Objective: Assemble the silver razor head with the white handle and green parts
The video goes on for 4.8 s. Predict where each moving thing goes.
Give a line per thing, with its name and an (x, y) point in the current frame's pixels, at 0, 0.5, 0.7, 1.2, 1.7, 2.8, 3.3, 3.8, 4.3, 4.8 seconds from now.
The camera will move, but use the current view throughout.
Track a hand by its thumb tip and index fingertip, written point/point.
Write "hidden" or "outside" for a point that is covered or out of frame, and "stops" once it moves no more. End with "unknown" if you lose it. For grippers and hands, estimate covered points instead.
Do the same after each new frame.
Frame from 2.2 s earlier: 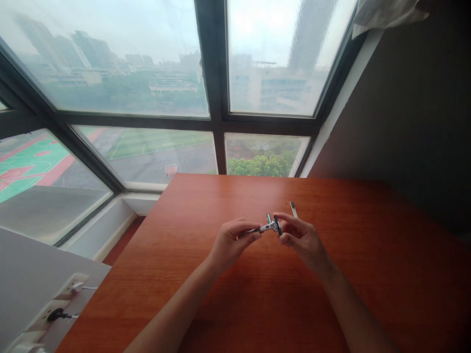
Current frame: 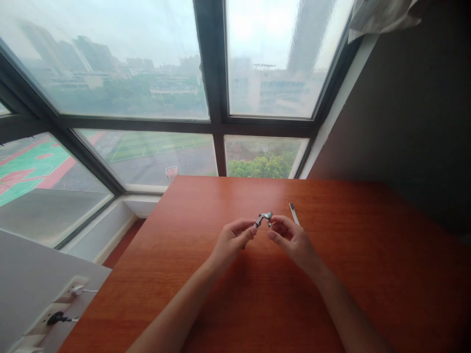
silver razor with white and dark handle: hidden hidden hidden (311, 226) (312, 231) (310, 229) (302, 229) (293, 228) (291, 222) (291, 222)
small silver and green razor head: (269, 220) (269, 220) (269, 220) (269, 220) (269, 220) (269, 220) (269, 220) (269, 220) (268, 221) (298, 220)
left hand: (259, 229)/(261, 225) (261, 230)/(263, 225) (262, 232)/(265, 224) (261, 231)/(263, 231) (260, 231)/(262, 235) stops
right hand: (269, 234)/(268, 224) (263, 234)/(262, 232) (262, 237)/(259, 235) (310, 224)/(312, 228) (311, 230)/(313, 234) (308, 227)/(308, 229) (300, 227)/(301, 229) (292, 228)/(293, 227) (273, 227)/(268, 221) (298, 227)/(293, 218)

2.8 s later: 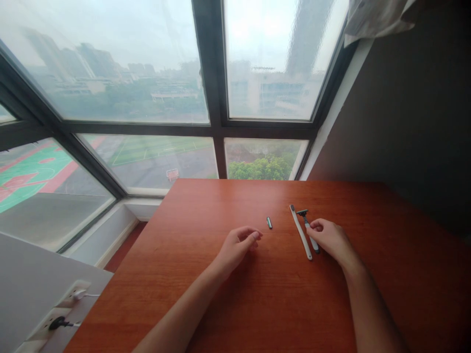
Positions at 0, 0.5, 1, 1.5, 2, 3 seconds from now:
silver razor with white and dark handle: (310, 230) (301, 230) (292, 230) (290, 224) stops
small silver and green razor head: (269, 223) (269, 223) (269, 223) (269, 223) (298, 222) (313, 237)
right hand: (309, 229)/(309, 231) (301, 229)/(302, 231) (293, 229)/(294, 229) (274, 229)/(269, 223) (298, 229)/(294, 219) (261, 230)/(263, 241)

